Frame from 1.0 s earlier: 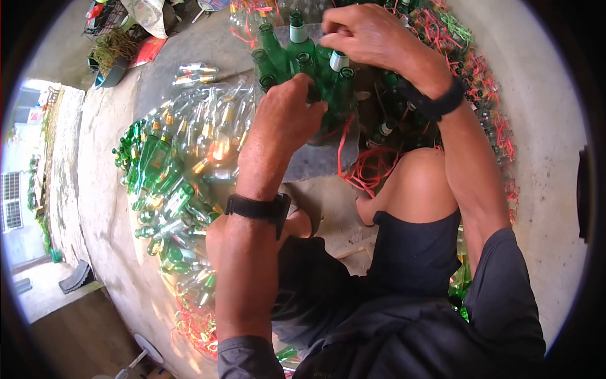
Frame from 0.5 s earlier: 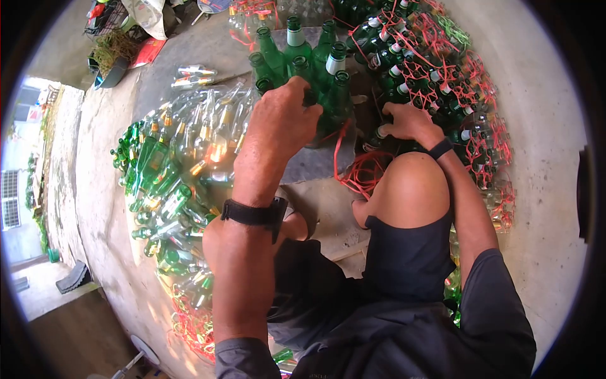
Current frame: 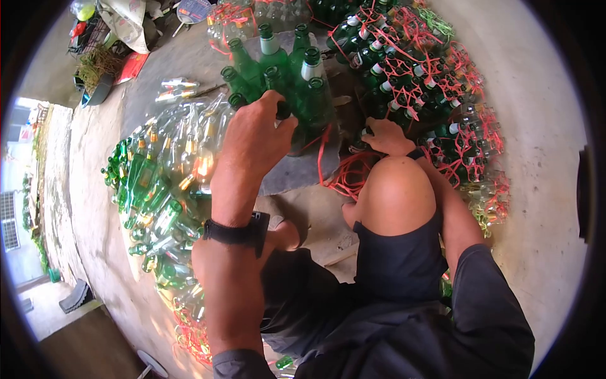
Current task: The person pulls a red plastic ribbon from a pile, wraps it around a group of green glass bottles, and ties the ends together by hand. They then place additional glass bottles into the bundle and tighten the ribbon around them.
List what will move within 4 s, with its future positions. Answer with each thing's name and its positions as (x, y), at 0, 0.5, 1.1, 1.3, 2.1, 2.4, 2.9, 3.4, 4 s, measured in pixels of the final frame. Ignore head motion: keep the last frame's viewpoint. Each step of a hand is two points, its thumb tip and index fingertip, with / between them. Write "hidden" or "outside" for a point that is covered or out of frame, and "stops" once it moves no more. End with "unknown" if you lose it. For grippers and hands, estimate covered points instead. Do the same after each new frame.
green glass beer bottle with red and white label: (359, 145) (360, 137) (388, 22) outside (234, 51) (226, 54) (241, 57) (254, 67) (260, 78)
left hand: (292, 120)/(279, 104) (294, 120)/(281, 104) (291, 120)/(277, 111) (291, 120)/(277, 111) (290, 120)/(277, 115) stops
right hand: (365, 137)/(370, 128) (368, 127)/(377, 122) (451, 2)/(458, 10) outside (272, 1)/outside outside (251, 17)/(278, 9) (252, 43)/(272, 28) (264, 59)/(279, 46)

